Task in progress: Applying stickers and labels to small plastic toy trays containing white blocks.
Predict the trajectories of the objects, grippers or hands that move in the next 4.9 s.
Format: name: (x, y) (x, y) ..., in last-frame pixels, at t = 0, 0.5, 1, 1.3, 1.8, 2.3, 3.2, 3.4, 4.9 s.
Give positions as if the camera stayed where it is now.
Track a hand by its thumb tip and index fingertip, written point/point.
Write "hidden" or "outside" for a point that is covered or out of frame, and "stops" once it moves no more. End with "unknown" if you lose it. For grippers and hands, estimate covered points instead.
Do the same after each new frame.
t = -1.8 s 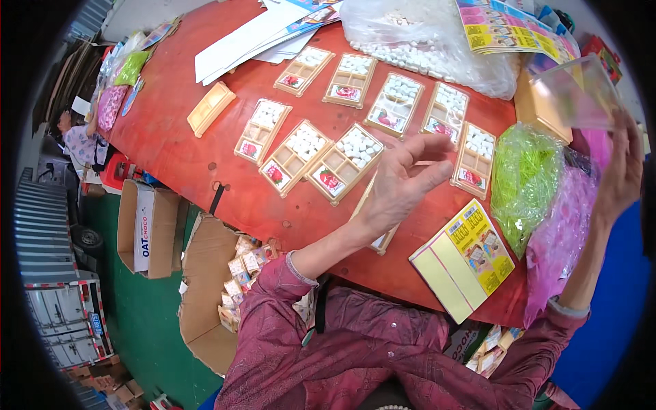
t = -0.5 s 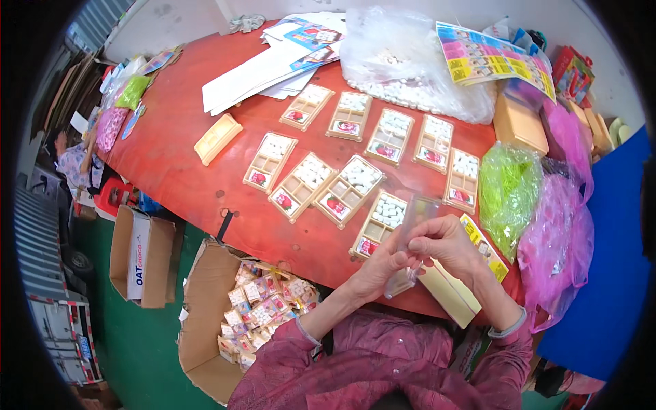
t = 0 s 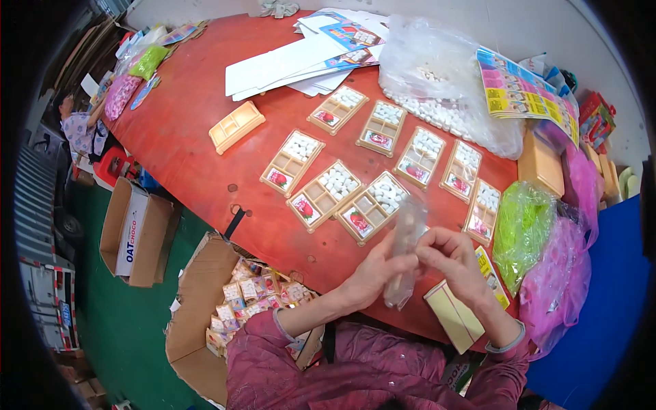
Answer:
stack of clear plastic lids: (406, 251) (436, 177) (556, 184) (554, 173) (548, 168) (548, 168) (548, 168) (548, 168) hidden
clear plastic lid: hidden (526, 233) (540, 287) (538, 283) hidden hidden (457, 254) (433, 257) (405, 248)
left hand: (412, 257)/(419, 231) (450, 177)/(447, 169) (554, 173)/(552, 171) (548, 151)/(551, 149) (372, 45)/(370, 37) (357, 61)/(359, 55) (404, 255)/(409, 249) (392, 263)/(398, 255) (391, 287)/(402, 247)
right hand: (417, 253)/(415, 256) (549, 241)/(538, 239) (564, 287)/(557, 291) (557, 288)/(554, 286) (564, 288)/(560, 288) (566, 288)/(562, 288) (478, 256)/(476, 261) (447, 262)/(445, 266) (405, 266)/(415, 232)

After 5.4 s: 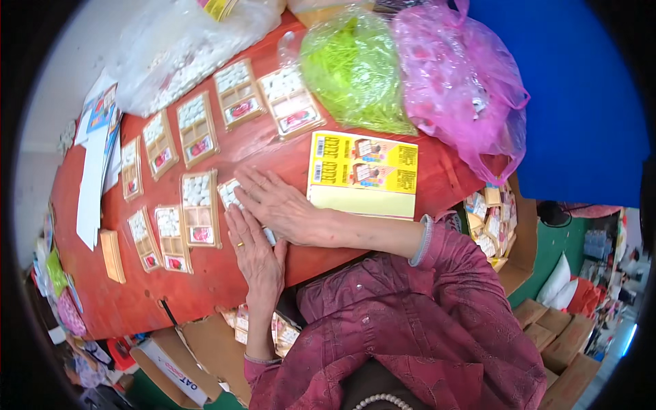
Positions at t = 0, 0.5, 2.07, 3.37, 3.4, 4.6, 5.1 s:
stack of yellow label sheets: (363, 176) (363, 176) (359, 182) (369, 198) (372, 198) (385, 225) (384, 223)
yellow label sticker: (363, 175) (363, 175) (363, 175) (372, 188) (375, 187) (383, 207) (380, 206)
left hand: (281, 239)/(245, 209) (278, 238)/(241, 211) (309, 244)/(280, 211) (336, 211)/(340, 193) (336, 214)/(340, 195) (371, 226)/(366, 228) (366, 223)/(362, 219)
right hand: (261, 214)/(240, 186) (474, 118)/(470, 106) (372, 232)/(364, 199) (389, 244)/(377, 213) (388, 242)/(375, 209) (386, 227)/(374, 213) (384, 220)/(375, 206)

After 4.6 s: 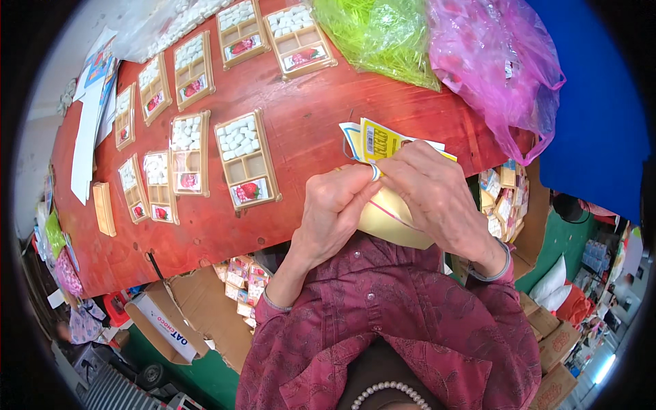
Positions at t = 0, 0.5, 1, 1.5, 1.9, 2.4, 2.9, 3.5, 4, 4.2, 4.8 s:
clear plastic lid: (247, 161) (247, 161) (247, 161) (247, 161) (245, 160) (268, 175) stops
beige toy tray with white blocks: (247, 161) (247, 161) (247, 161) (247, 161) (245, 160) (268, 175) stops
stack of yellow label sheets: (396, 184) (395, 182) (401, 163) (412, 139) (404, 138) stops
yellow label sticker: (395, 164) (392, 162) (423, 142) (577, 167) (503, 165) (430, 176) (282, 214) (270, 213) (275, 186) (276, 186) (280, 186)
left hand: (378, 184)/(372, 185) (374, 179)/(369, 174) (371, 171)/(369, 176) (367, 146)/(355, 117) (260, 162)/(232, 145) (301, 202)/(258, 173) (290, 224)/(266, 195) (230, 219)/(222, 204) (237, 189)/(231, 182) (238, 187)/(233, 181) (246, 187)/(240, 188)
right hand: (396, 187)/(385, 168) (395, 178)/(387, 160) (431, 129)/(430, 135) (604, 184)/(603, 165) (559, 154)/(553, 130) (463, 136)/(453, 138) (296, 259)/(269, 208) (307, 212)/(300, 180) (302, 179)/(305, 160) (299, 178)/(304, 159) (297, 175)/(302, 163)

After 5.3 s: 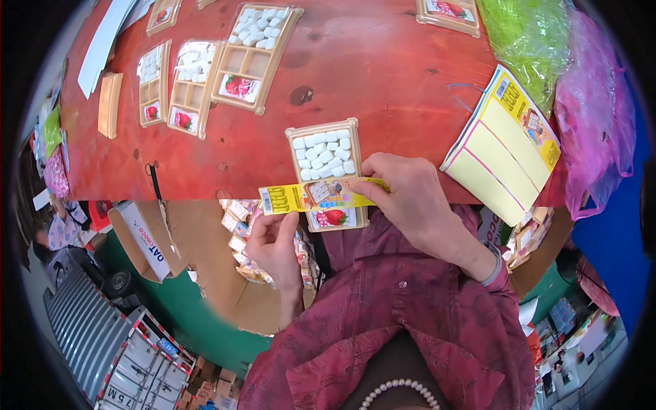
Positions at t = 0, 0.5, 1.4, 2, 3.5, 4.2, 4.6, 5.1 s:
clear plastic lid: (329, 176) (319, 185) hidden hidden hidden hidden hidden hidden
beige toy tray with white blocks: (329, 176) (319, 185) (410, 271) (412, 271) (399, 232) (393, 233) (392, 232) (393, 227)
yellow label sticker: (326, 194) (325, 202) (390, 239) (386, 250) (390, 224) (389, 212) stops
left hand: (288, 215)/(284, 214) (317, 218)/(308, 195) (345, 271)/(348, 255) (373, 256)/(378, 240) (385, 251)/(380, 217) (381, 221)/(378, 214) (382, 229)/(385, 225) (386, 230)/(389, 218)
right hand: (361, 184)/(372, 177) (360, 185)/(382, 170) (402, 246)/(400, 231) (409, 270)/(407, 252) (409, 231)/(410, 231) (405, 230)/(405, 232) (404, 233)/(405, 233) (405, 226)/(408, 229)

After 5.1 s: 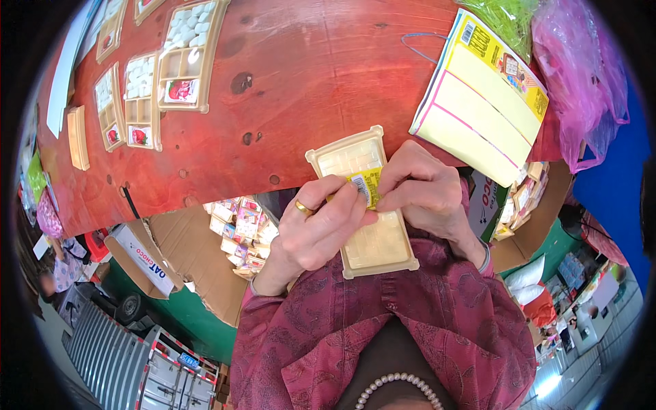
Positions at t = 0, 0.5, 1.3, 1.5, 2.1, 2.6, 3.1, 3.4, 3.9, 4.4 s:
clear plastic lid: hidden hidden hidden (332, 185) (325, 189) (228, 229) hidden hidden hidden hidden
beige toy tray with white blocks: (365, 205) (362, 204) (378, 239) (332, 185) (325, 189) (228, 229) hidden hidden hidden hidden
stack of yellow label sheets: (480, 97) (480, 97) (480, 97) (480, 97) (480, 97) (480, 97) (480, 97) (491, 99) (492, 118) (471, 124)
yellow label sticker: (366, 187) (364, 187) (339, 226) (332, 214) (327, 210) (235, 228) hidden hidden hidden hidden
left hand: (362, 209)/(361, 195) (373, 246)/(358, 203) (350, 233)/(340, 205) (317, 224)/(325, 193) (310, 218)/(309, 187) (229, 238)/(232, 226) (222, 207)/(224, 212) (193, 218)/(190, 205) (419, 94)/(402, 60) (419, 98)/(421, 86)
right hand: (383, 201)/(385, 204) (380, 199)/(383, 202) (369, 223)/(374, 209) (353, 218)/(346, 194) (342, 216)/(336, 187) (344, 224)/(331, 201) (368, 220)/(363, 191) (445, 173)/(465, 122) (486, 187)/(484, 160) (458, 190)/(471, 152)

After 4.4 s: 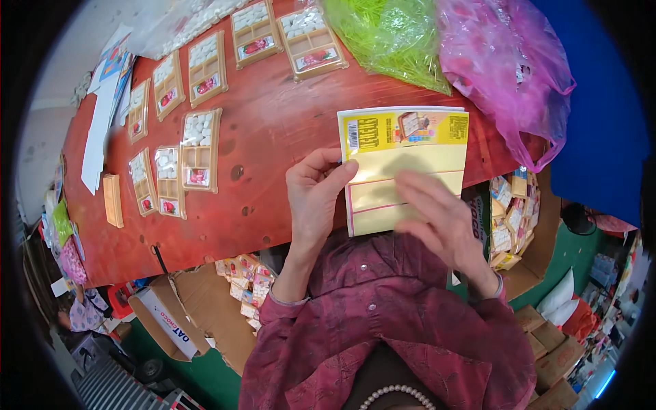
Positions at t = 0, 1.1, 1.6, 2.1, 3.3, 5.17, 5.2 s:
stack of yellow label sheets: (403, 169) (395, 203) (395, 202) (393, 203) (392, 207) (472, 16) (472, 16)
yellow label sticker: (408, 130) (405, 157) (404, 160) (402, 161) (401, 166) (525, 211) (523, 208)
left hand: (351, 163)/(353, 154) (364, 181)/(363, 176) (363, 180)/(362, 175) (362, 183)/(360, 176) (359, 189)/(360, 182) (247, 90)/(230, 74) (223, 105)/(208, 92)
right hand: (404, 225)/(400, 191) (382, 177)/(377, 164) (379, 181)/(375, 168) (376, 181)/(374, 168) (377, 176)/(377, 169) (567, 207)/(564, 192) (565, 204)/(563, 189)

